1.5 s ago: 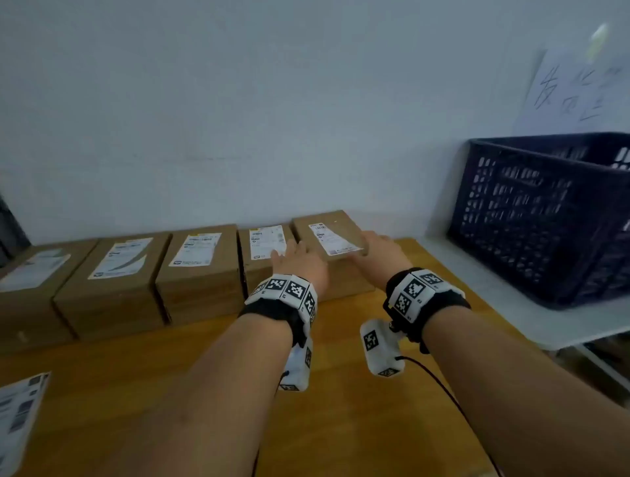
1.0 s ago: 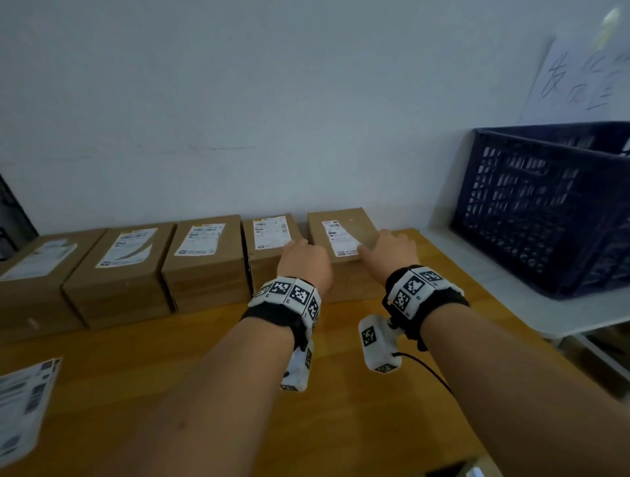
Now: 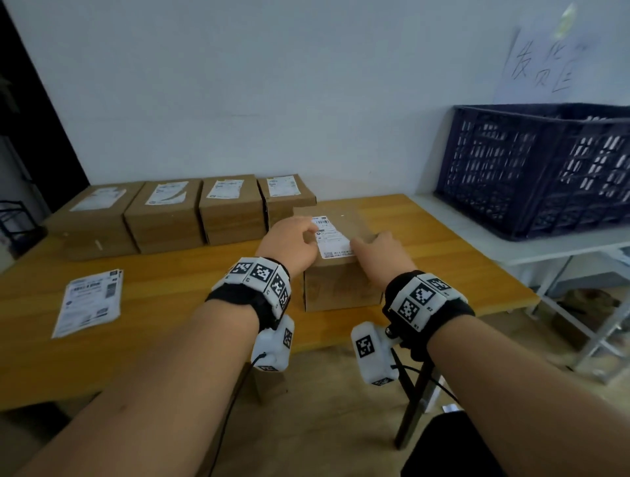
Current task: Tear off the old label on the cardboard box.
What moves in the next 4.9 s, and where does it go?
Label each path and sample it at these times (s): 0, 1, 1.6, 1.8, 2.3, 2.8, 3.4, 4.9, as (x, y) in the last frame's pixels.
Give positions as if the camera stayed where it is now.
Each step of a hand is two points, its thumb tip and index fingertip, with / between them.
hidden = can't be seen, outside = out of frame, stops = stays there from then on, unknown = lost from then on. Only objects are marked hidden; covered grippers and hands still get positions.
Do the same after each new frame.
brown cardboard box: (336, 257) (264, 252) stops
old white shipping label: (331, 238) (265, 233) stops
left hand: (312, 238)/(319, 227) (257, 234)/(259, 231) (256, 232)/(259, 237) (255, 232)/(260, 237) (256, 234)/(261, 240) (256, 233)/(259, 238) (255, 232)/(259, 240) (255, 233)/(264, 234)
right hand: (354, 239)/(373, 241) (282, 235)/(287, 236) (276, 237)/(288, 236) (277, 237)/(293, 242) (283, 234)/(297, 248) (275, 241)/(293, 238) (279, 234)/(292, 239) (287, 232)/(284, 234)

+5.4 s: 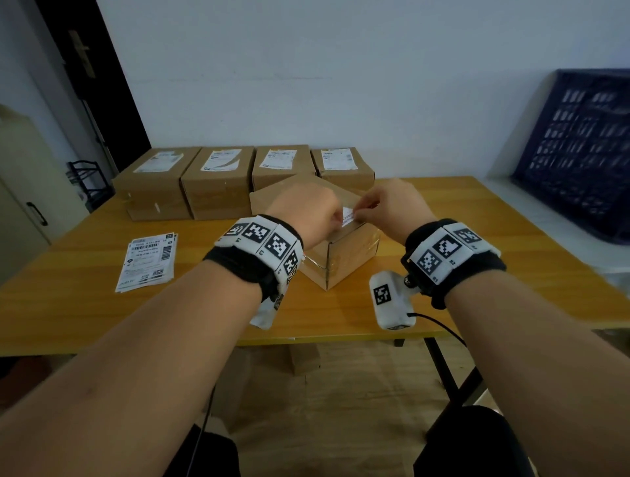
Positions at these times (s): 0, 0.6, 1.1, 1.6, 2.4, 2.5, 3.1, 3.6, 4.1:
old white shipping label: (345, 214) (342, 217) (343, 214) (344, 215) (325, 211) stops
left hand: (341, 210)/(343, 215) (331, 207)/(328, 217) (346, 217)/(329, 221) (338, 211)/(328, 221) (319, 212)/(321, 211) (316, 211)/(320, 211) (313, 213)/(318, 218) (313, 212)/(317, 216) (312, 215)/(316, 224)
right hand: (356, 209)/(353, 210) (355, 210)/(354, 214) (355, 208)/(353, 211) (355, 209)/(353, 213) (334, 221)/(331, 221) (334, 222)/(333, 222) (330, 228)/(345, 229) (327, 221)/(335, 219) (335, 215)/(338, 219)

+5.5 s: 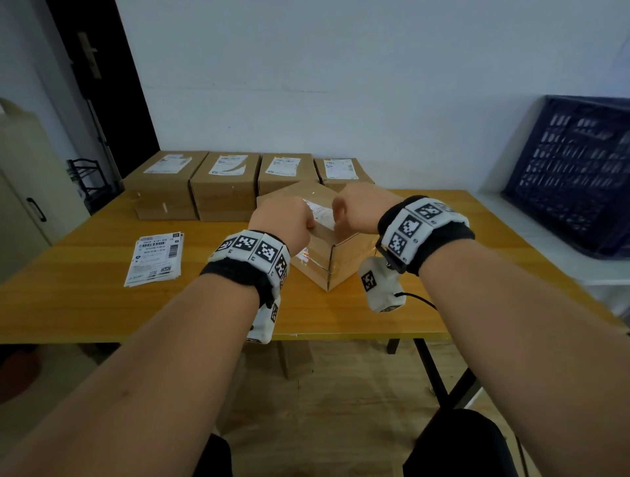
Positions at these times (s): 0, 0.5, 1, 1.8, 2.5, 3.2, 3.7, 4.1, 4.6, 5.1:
old white shipping label: (322, 213) (322, 215) (323, 214) (326, 215) (328, 214) (345, 215) (340, 212) (342, 211) (336, 209) (335, 194)
left hand: (298, 219)/(319, 219) (298, 224)/(318, 221) (300, 220)/(318, 217) (315, 217)/(315, 223) (314, 212)/(310, 222) (346, 210)/(338, 207) (339, 199)/(329, 205) (340, 203)/(329, 213) (337, 205)/(327, 211) (330, 188)/(324, 197)
right hand: (334, 222)/(340, 224) (340, 219)/(340, 226) (346, 219)/(342, 210) (340, 211)/(343, 216) (344, 206)/(341, 204) (353, 214)/(349, 215) (351, 199)/(350, 204) (350, 198)/(349, 206) (350, 199)/(345, 203) (350, 184)/(345, 190)

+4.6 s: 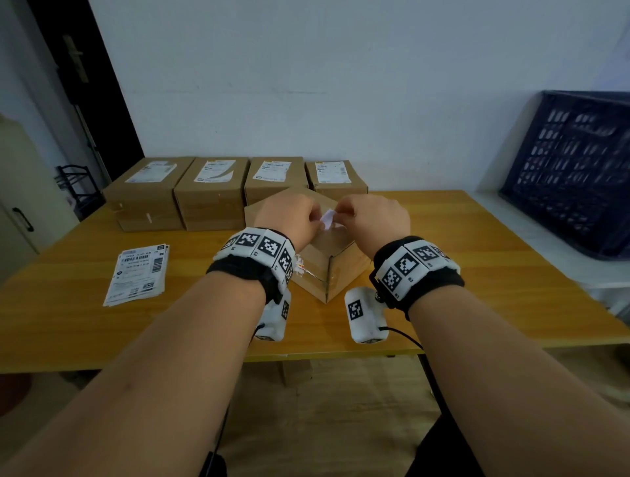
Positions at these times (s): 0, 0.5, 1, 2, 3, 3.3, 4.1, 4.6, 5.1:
brown cardboard box: (314, 244) (319, 246) (315, 243) (308, 241) (305, 241) (302, 239) (306, 241) (313, 240) (313, 240)
old white shipping label: (327, 217) (325, 200) (317, 208) (295, 206) (289, 206) (288, 202) (323, 183) (330, 189) (337, 188)
left hand: (327, 214)/(317, 220) (319, 196)/(314, 205) (301, 214)/(301, 215) (305, 225)/(273, 224) (286, 219)/(275, 229) (284, 219)/(275, 230) (289, 217)/(267, 216) (310, 195)/(302, 170) (318, 183)/(323, 196)
right hand: (341, 207)/(336, 211) (340, 191)/(335, 197) (336, 205)/(309, 191) (314, 198)/(318, 211) (305, 201)/(299, 205) (306, 193)/(304, 203) (338, 179)/(332, 180) (346, 187)/(340, 184) (344, 192)/(341, 181)

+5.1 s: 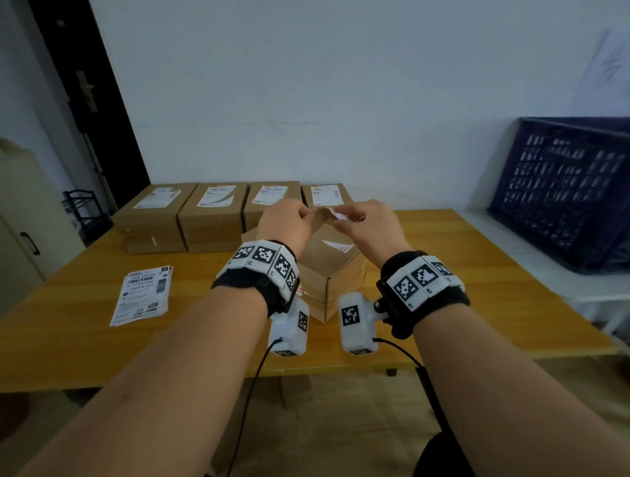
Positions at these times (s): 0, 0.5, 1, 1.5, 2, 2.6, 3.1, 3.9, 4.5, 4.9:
old white shipping label: (327, 213) (268, 225) (187, 252) (93, 277) (163, 267) (178, 273) (177, 267) (184, 269) stops
left hand: (311, 208)/(315, 219) (269, 211)/(272, 213) (183, 247)/(176, 244) (77, 274)/(90, 273) (151, 269)/(165, 261) (162, 299)/(170, 288) (143, 280)/(149, 278) (263, 237)/(273, 231) (302, 255)/(313, 249) (304, 254)/(316, 252)
right hand: (334, 216)/(332, 206) (267, 218)/(275, 216) (201, 248)/(200, 245) (150, 265)/(152, 263) (200, 264)/(199, 260) (196, 277)/(197, 282) (195, 266)/(197, 263) (328, 231)/(317, 230) (337, 256)/(337, 255) (329, 254)/(344, 257)

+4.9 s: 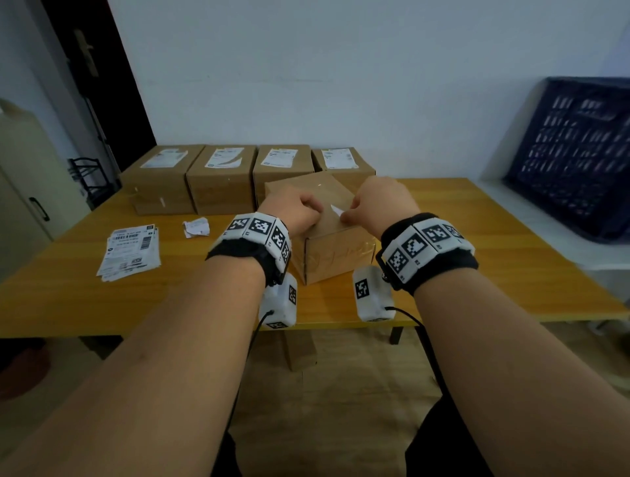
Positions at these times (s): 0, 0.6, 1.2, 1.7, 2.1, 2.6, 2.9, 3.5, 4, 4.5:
small triangular label scrap: (337, 210) (337, 210) (337, 210) (337, 210) (337, 210) (337, 210) (337, 210) (338, 211) (343, 212) (357, 213)
left hand: (316, 212)/(329, 209) (314, 212)/(329, 211) (317, 212)/(328, 208) (314, 214)/(326, 207) (316, 213)/(325, 207) (309, 214)/(316, 205) (310, 213)/(316, 204) (306, 211)/(321, 204) (311, 200)/(329, 204) (354, 208)/(354, 210)
right hand: (342, 212)/(356, 216) (356, 213)/(353, 219) (343, 211)/(359, 218) (358, 203)/(360, 216) (349, 211)/(349, 215) (337, 219)/(350, 217) (336, 214)/(352, 215) (347, 210)/(347, 216) (354, 196)/(350, 203) (372, 205)/(359, 206)

